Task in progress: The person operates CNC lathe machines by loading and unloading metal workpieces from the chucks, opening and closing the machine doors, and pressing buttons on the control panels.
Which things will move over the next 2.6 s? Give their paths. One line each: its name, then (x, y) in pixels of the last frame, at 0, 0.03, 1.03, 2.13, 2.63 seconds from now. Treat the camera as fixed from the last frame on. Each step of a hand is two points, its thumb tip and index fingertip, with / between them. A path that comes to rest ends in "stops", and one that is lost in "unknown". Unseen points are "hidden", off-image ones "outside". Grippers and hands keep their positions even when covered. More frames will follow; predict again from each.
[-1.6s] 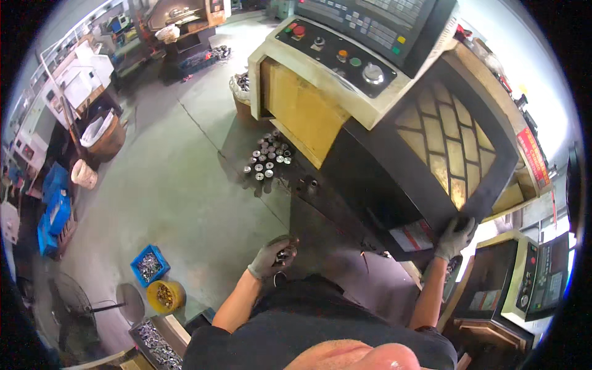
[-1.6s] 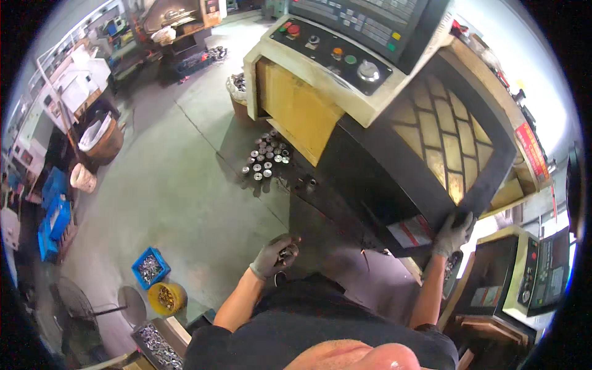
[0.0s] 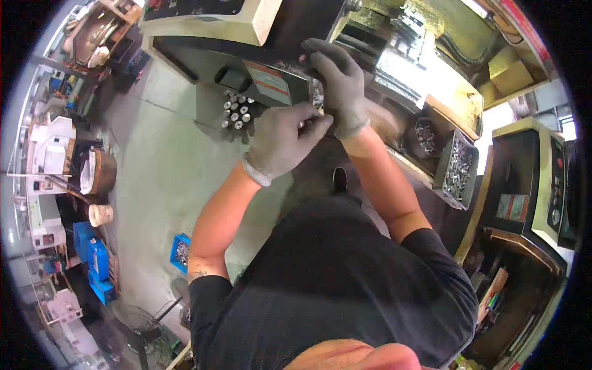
black sliding lathe door with window: (294, 39) (294, 39) (289, 42) (282, 61) (282, 61)
handful of small metal workpieces: (316, 95) (316, 96) hidden (282, 143) (242, 124)
left hand: (330, 122)/(315, 125) (327, 119)/(313, 122) (327, 112)/(320, 109) (287, 111)/(291, 121) (234, 104)/(239, 107)
right hand: (318, 57)/(314, 44) (320, 56)/(314, 44) (312, 72)/(308, 58) (292, 111)/(287, 96) (283, 145)/(268, 124)

